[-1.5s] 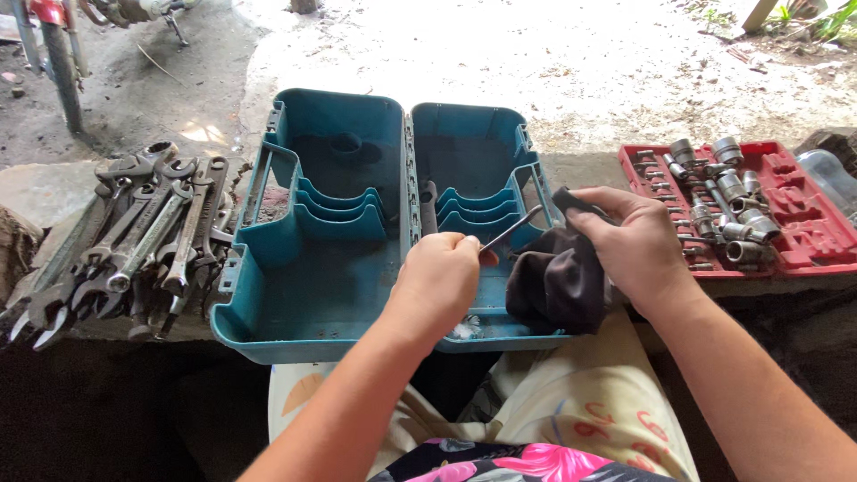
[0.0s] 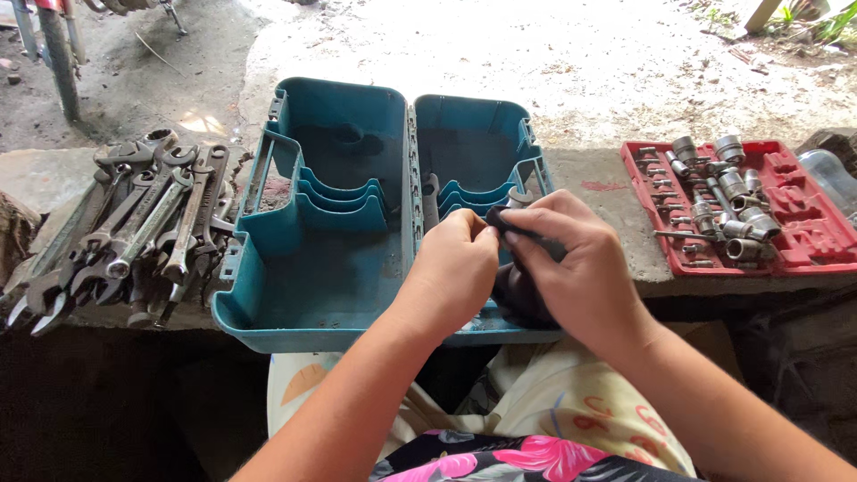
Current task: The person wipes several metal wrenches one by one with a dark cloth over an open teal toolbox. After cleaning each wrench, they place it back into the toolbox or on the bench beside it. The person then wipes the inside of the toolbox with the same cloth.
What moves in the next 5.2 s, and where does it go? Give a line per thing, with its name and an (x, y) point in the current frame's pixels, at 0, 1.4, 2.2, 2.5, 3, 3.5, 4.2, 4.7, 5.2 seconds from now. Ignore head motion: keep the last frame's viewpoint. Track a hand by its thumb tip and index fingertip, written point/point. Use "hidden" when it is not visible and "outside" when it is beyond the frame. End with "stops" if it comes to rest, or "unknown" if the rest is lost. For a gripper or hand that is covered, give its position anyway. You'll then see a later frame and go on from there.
dark cloth: (522, 285) (557, 273) (557, 272) (552, 285) (555, 278) (541, 282) (529, 285) (532, 285) (538, 286)
double open-ended wrench: (498, 224) (510, 247) (509, 225) (513, 233) (513, 232) (512, 232) (495, 231) (496, 231) (487, 241)
left hand: (496, 223)/(494, 234) (497, 243)/(493, 255) (499, 227)/(495, 239) (507, 234)/(499, 240) (503, 238)/(496, 243) (496, 230)/(492, 242) (464, 210)/(495, 233) (453, 198)/(494, 230) (447, 178)/(489, 237)
right hand: (516, 241)/(505, 217) (559, 228)/(541, 214) (560, 202)/(556, 181) (547, 229)/(539, 208) (557, 210)/(550, 188) (537, 219)/(531, 196) (529, 222)/(520, 200) (537, 217)/(527, 193) (528, 235)/(517, 213)

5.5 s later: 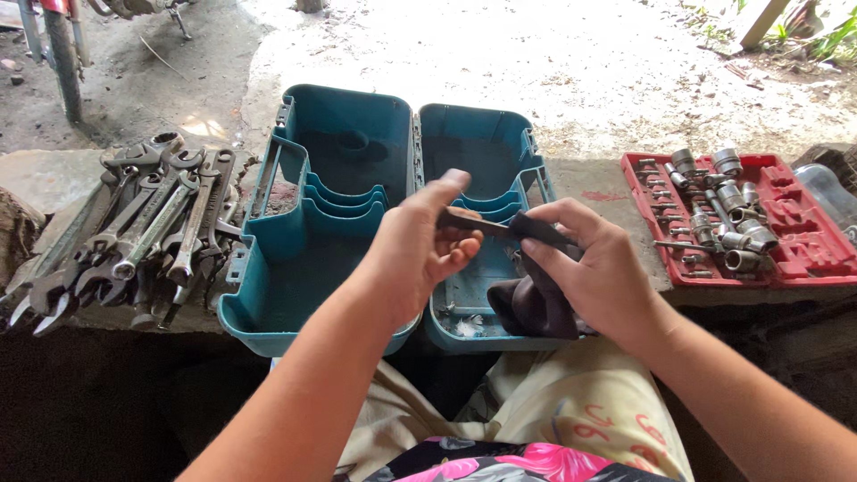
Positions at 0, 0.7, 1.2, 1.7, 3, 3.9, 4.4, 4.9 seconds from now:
dark cloth: (538, 295) (521, 302) (524, 295) (530, 294) (518, 299) (511, 302) (535, 293) (518, 289)
double open-ended wrench: (485, 226) (444, 218) (454, 235) (480, 234) (479, 250) (485, 244) (490, 243) (497, 245)
left hand: (455, 180)/(468, 215) (453, 217)/(475, 236) (457, 224)/(474, 251) (469, 238)/(479, 261) (470, 253)/(475, 278) (467, 239)/(480, 274) (471, 249)/(484, 285) (494, 258)/(498, 265)
right hand: (528, 246)/(525, 224) (539, 244)/(530, 234) (507, 240)/(501, 197) (516, 233)/(502, 191) (510, 253)/(496, 222) (505, 272)/(493, 234) (536, 241)/(533, 203) (513, 275)/(497, 239)

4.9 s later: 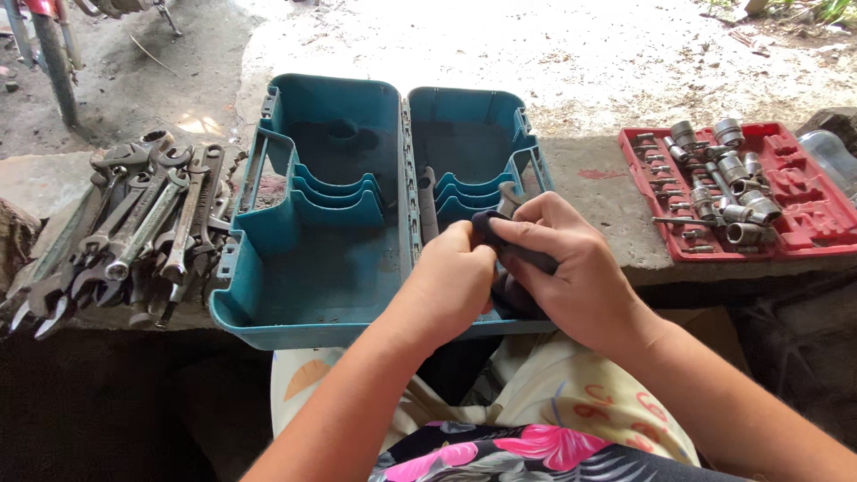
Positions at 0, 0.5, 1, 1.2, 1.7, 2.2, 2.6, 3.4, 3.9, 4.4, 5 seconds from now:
dark cloth: (513, 274) (525, 280) (526, 286) (503, 285) (527, 287) (527, 284) (526, 280) (543, 268) (548, 262) (555, 266) (548, 254)
double open-ended wrench: (491, 230) (491, 233) (483, 244) (475, 243) (484, 238) (487, 234) (483, 227) (484, 218) (495, 211) (482, 216) (481, 189)
left hand: (488, 243)/(493, 251) (475, 243)/(487, 260) (438, 185)/(485, 264) (436, 183)/(477, 263) (477, 248)/(475, 263) (479, 241)/(478, 255) (442, 187)/(484, 245) (479, 219)/(478, 245) (490, 216)/(480, 228) (473, 219)/(470, 238) (466, 202)/(472, 221)
right hand: (507, 260)/(490, 224) (524, 234)/(513, 194) (522, 237)/(508, 200) (501, 270)/(487, 234) (530, 235)/(518, 198) (528, 229)/(519, 197) (526, 229)/(517, 189) (552, 212)/(544, 185) (542, 195)/(527, 181) (544, 204)/(520, 189) (547, 185)/(529, 171)

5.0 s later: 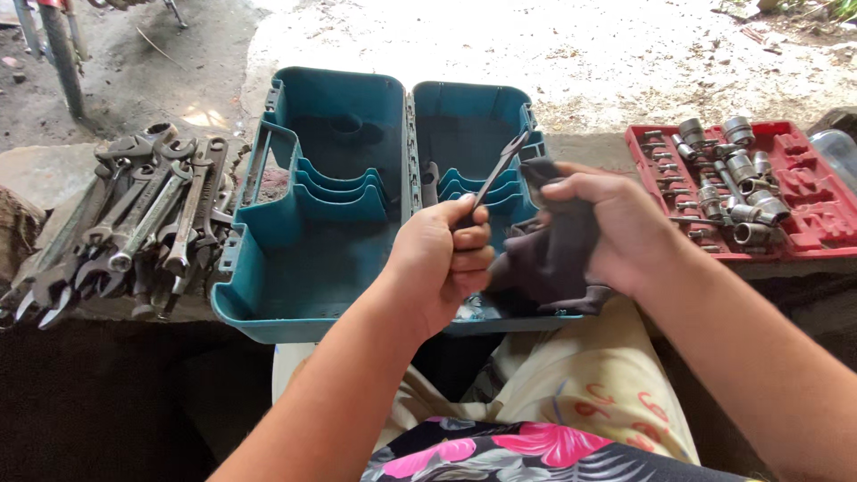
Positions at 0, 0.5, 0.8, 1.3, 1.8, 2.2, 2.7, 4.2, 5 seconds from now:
dark cloth: (553, 254) (541, 268) (536, 282) (533, 292) (559, 269) (562, 268) (554, 256) (558, 278) (511, 287)
double open-ended wrench: (486, 187) (509, 206) (488, 245) (445, 201) (452, 196) (475, 212) (427, 207) (117, 217) (117, 217)
flat single-ended wrench with a hole: (428, 189) (428, 189) (428, 189) (428, 189) (428, 189) (428, 189) (428, 189) (404, 216) (425, 149)
left hand: (470, 200)/(477, 220) (487, 191)/(498, 207) (493, 181)/(491, 178) (408, 159)/(413, 165) (392, 188)/(377, 178) (409, 235)/(417, 220) (381, 234)/(381, 225) (333, 230)/(333, 214) (458, 215)/(467, 227)
right hand: (553, 184)/(534, 170) (519, 168)/(516, 187) (485, 209)/(475, 217) (474, 231)/(473, 238) (537, 188)/(524, 193) (547, 179)/(541, 185) (564, 143)/(568, 148) (440, 242)/(459, 231) (487, 201)/(496, 193)

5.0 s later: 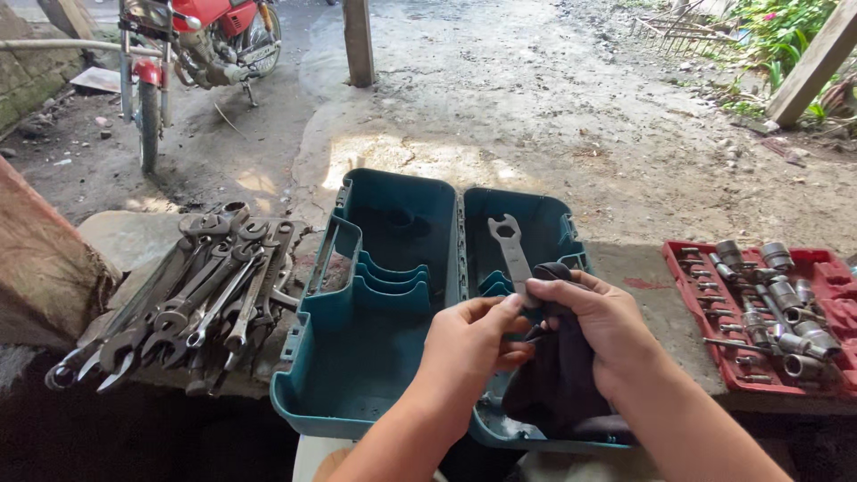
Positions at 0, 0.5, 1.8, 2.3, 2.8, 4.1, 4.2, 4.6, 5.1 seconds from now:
dark cloth: (560, 375) (571, 358) (594, 369) (588, 371) (577, 376) (623, 346) (624, 345) (625, 340) (619, 337)
flat single-ended wrench with a hole: (517, 265) (518, 282) (546, 306) (543, 309) (538, 308) (573, 310) (572, 305) (549, 308) (549, 292)
left hand: (513, 300)/(518, 310) (517, 302)/(516, 295) (531, 320)/(537, 317) (529, 326)/(537, 318) (522, 321)/(533, 314) (543, 323)/(549, 310) (539, 323)/(540, 311) (523, 325)/(528, 311) (519, 312)/(525, 296)
right hand: (538, 286)/(546, 278) (595, 274)/(576, 261) (573, 308)/(546, 272) (583, 308)/(549, 275) (570, 327)/(534, 290) (635, 274)/(610, 243) (632, 275)/(607, 247) (620, 262)/(582, 253) (616, 263)/(580, 234)

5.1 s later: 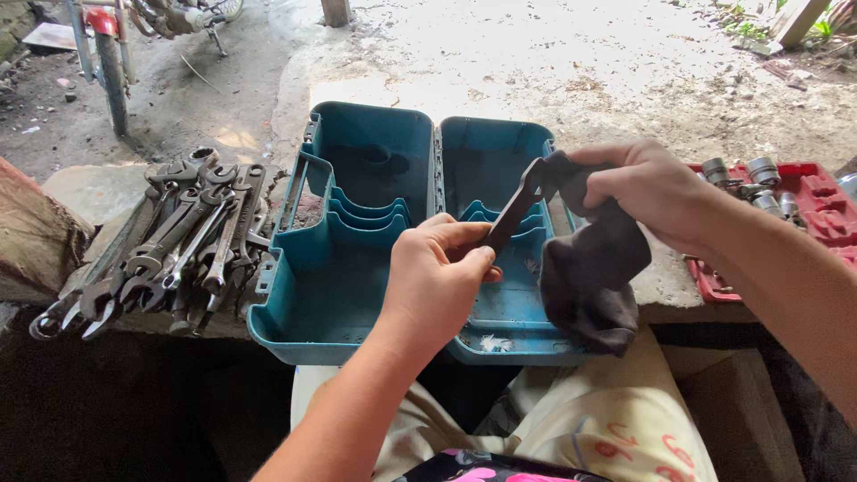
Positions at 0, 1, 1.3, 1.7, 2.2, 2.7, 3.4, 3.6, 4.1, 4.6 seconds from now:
dark cloth: (593, 272) (591, 290) (575, 293) (590, 291) (575, 288) (594, 287) (569, 307) (582, 300) (539, 308) (598, 303)
flat single-ended wrench with a hole: (510, 218) (522, 233) (522, 240) (518, 234) (524, 238) (529, 246) (522, 250) (531, 244) (515, 236) (514, 258)
left hand: (488, 248)/(496, 233) (496, 247)/(505, 242) (503, 265)/(510, 251) (496, 251)/(505, 239) (511, 276)/(520, 253) (505, 268)/(516, 260) (504, 264)/(515, 256) (511, 263)/(521, 256) (494, 264)/(508, 256) (458, 227)/(466, 244)
right hand: (590, 197)/(555, 170) (599, 220)/(573, 193) (570, 241)/(543, 219) (595, 220)/(555, 216) (579, 240)/(551, 216) (613, 228)/(592, 189) (574, 245)/(544, 215) (592, 228)/(569, 194) (535, 285)/(511, 250) (581, 262)/(564, 242)

